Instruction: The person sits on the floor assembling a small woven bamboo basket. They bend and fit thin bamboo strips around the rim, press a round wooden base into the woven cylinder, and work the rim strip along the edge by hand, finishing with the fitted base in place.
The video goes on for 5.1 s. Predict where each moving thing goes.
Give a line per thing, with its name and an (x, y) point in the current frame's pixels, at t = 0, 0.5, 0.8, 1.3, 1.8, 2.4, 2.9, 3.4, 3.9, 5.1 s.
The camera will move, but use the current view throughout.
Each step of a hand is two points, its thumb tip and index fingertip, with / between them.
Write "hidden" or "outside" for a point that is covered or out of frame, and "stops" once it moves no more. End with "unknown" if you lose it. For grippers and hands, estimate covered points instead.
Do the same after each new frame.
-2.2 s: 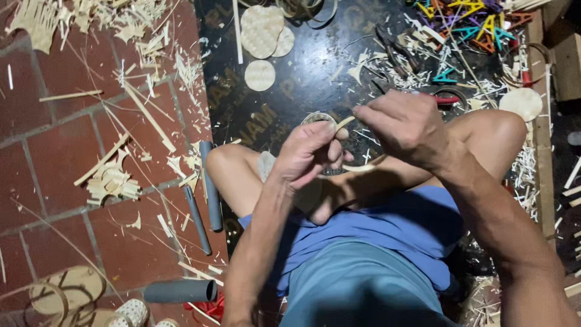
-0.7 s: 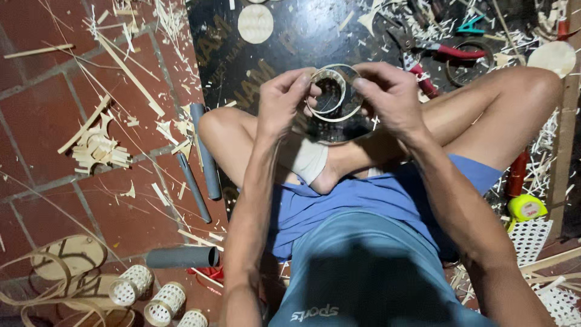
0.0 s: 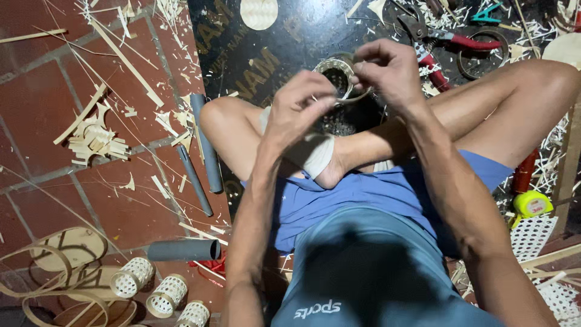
woven bamboo cylinder basket: (334, 83) (331, 86) (329, 82) (312, 53) (307, 51) (313, 62) (310, 68) (308, 73) (310, 80) (310, 75)
thin bamboo rim strip: (350, 100) (332, 106) (330, 103) (312, 72) (305, 70) (310, 81) (309, 84) (307, 85) (310, 87) (310, 93)
left hand: (328, 100)/(326, 89) (318, 81)/(302, 63) (320, 77)/(311, 64) (304, 28)/(302, 27) (298, 19)/(311, 21) (294, 45)/(297, 38) (300, 41)/(298, 41) (297, 35)/(297, 41) (299, 38)/(300, 41) (292, 67)/(293, 70)
right hand: (358, 63)/(356, 59) (344, 65)/(348, 57) (339, 59)/(342, 53) (322, 14)/(322, 9) (314, 7)/(313, 8) (308, 49)/(322, 34) (316, 35)/(316, 31) (292, 40)/(289, 35) (308, 46)/(307, 37) (319, 56)/(320, 55)

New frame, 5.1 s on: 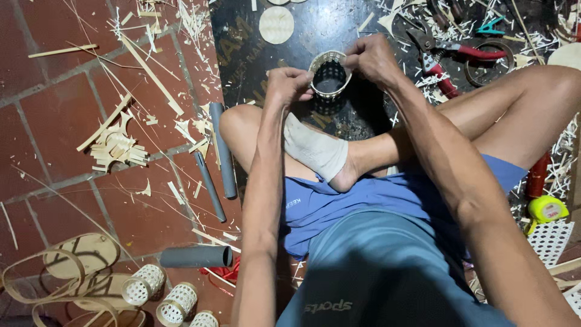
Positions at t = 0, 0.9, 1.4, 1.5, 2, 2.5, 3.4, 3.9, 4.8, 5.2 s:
woven bamboo cylinder basket: (330, 78) (343, 48) (354, 80) (354, 79) (355, 82) (357, 90) (361, 85) (360, 82) stops
left hand: (313, 70)/(313, 74) (332, 77)/(332, 69) (340, 64)/(343, 67) (340, 67)/(343, 68) (342, 68)/(343, 68) (345, 77)/(340, 87) (347, 77)/(347, 76) (359, 63)/(348, 41) (341, 61)/(342, 58) (346, 69)/(343, 64)
right hand: (340, 59)/(340, 58) (395, 26)/(385, 27) (365, 55)/(363, 56) (365, 57)/(363, 56) (365, 57)/(360, 53) (371, 67)/(372, 74) (373, 67)/(374, 67) (354, 75)/(376, 46) (367, 51)/(360, 40) (370, 52)/(367, 43)

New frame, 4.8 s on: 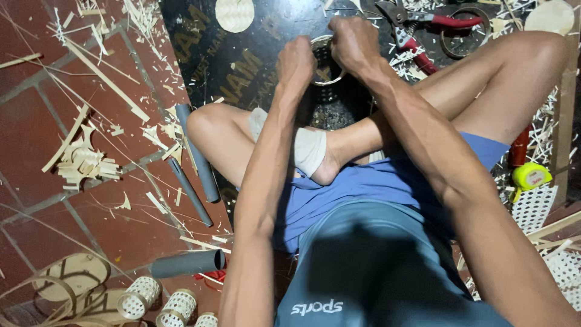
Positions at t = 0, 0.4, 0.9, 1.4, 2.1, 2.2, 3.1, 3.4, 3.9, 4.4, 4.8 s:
woven bamboo cylinder basket: (325, 64) (329, 66) (333, 74) (332, 77) (330, 72) (331, 73) (332, 56) (331, 77) (331, 74) (325, 70) (325, 70)
left hand: (308, 46)/(308, 43) (314, 54)/(311, 49) (316, 63)/(316, 54) (323, 59)/(307, 41) (316, 73)/(309, 66) (317, 75)/(310, 66) (314, 72)/(310, 45) (313, 69)/(310, 66) (314, 68)/(313, 67) outside outside
right hand: (333, 33)/(325, 21) (336, 34)/(331, 24) (335, 43)/(333, 35) (335, 50)/(342, 27) (342, 65)/(348, 62) (342, 67)/(349, 63) (356, 34)/(347, 37) (345, 42)/(345, 50) (342, 60)/(346, 56) (374, 34)/(373, 39) (365, 36)/(366, 38)

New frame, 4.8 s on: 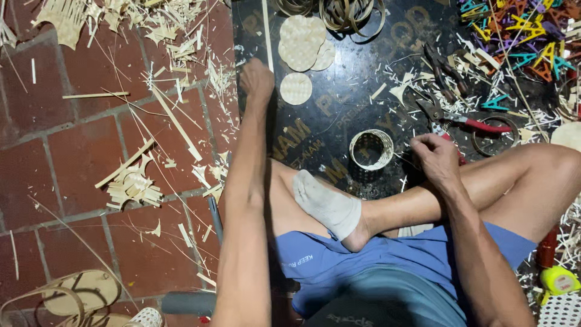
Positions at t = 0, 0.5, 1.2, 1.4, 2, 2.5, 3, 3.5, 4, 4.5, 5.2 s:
long flat bamboo strip: (267, 35) (246, 40) (369, 182) (389, 182) (381, 174) (321, 204) (343, 229) (331, 218) (332, 221) (404, 239) (421, 268)
long gray plastic pipe: (239, 211) (239, 211) (239, 211) (239, 211) (239, 211) (240, 200) (297, 193) (324, 186) (326, 187) (311, 223) (330, 258)
left hand: (266, 64)/(261, 64) (263, 76)/(260, 77) (308, 196)/(307, 192) (323, 207)/(324, 201) (227, 207)/(218, 206) (249, 195)/(238, 187) (317, 220)/(293, 199) (337, 215)/(309, 196) (331, 214)/(306, 192) (294, 225)/(320, 221) (299, 263)/(347, 269)
right hand: (412, 140)/(412, 140) (422, 143)/(421, 143) (413, 156)/(398, 150) (402, 175)/(396, 172) (363, 176)/(365, 162) (338, 205)/(332, 198) (355, 229)/(349, 220) (342, 223)/(332, 212) (340, 229)/(326, 217) (429, 239)/(417, 228) (462, 254)/(445, 246)

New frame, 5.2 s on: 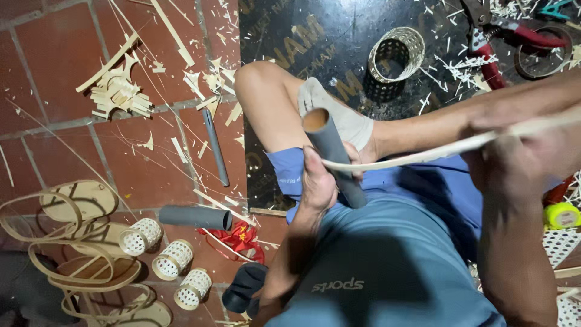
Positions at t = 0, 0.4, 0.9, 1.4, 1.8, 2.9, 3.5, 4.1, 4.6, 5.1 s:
long flat bamboo strip: (445, 150) (351, 146) (364, 122) (399, 177) (412, 187) (394, 137) (372, 138) (413, 78) (392, 80) (397, 89)
long gray plastic pipe: (334, 157) (384, 208) (336, 102) (374, 172) (419, 189) (404, 128) (362, 112) (205, 117) (185, 130) (204, 152)
left hand: (300, 149)/(352, 164) (361, 231)/(412, 196) (365, 101)/(344, 58) (353, 200)/(397, 188) (405, 218)/(427, 186) (407, 169)/(405, 141) (369, 145)/(365, 120) (223, 119)/(201, 120) (197, 119)/(169, 119) (373, 135)/(377, 129)
right hand: (502, 132)/(478, 129) (321, 112)/(313, 114) (377, 196)/(375, 156) (447, 150)/(441, 144) (430, 170)/(416, 171) (407, 144)/(413, 102) (387, 134)/(390, 101) (463, 113)/(458, 117) (428, 131)/(421, 128) (389, 148)/(390, 143)

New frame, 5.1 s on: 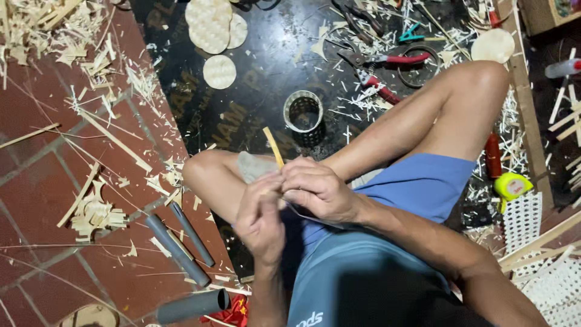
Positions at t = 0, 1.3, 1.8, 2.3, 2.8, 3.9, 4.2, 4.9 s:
long flat bamboo strip: (275, 150) (223, 151) (229, 154) (227, 158) (267, 180) (219, 159) (228, 150) (220, 159)
dark-bladed knife: hidden (286, 147) (297, 166) (294, 164) (316, 145) (299, 159) (307, 170) (298, 176)
left hand: (268, 192)/(274, 185) (257, 156)/(262, 150) (260, 172)/(259, 172) (259, 168)/(259, 166) (202, 177)/(202, 167) (262, 163)/(261, 161) (265, 171)/(263, 168) (261, 174)/(262, 175)
right hand: (290, 196)/(288, 192) (315, 163)/(296, 145) (319, 180)/(316, 177) (316, 177)/(313, 171) (327, 171)/(316, 157) (320, 175)/(315, 169) (327, 186)/(324, 186) (319, 191)/(316, 187)

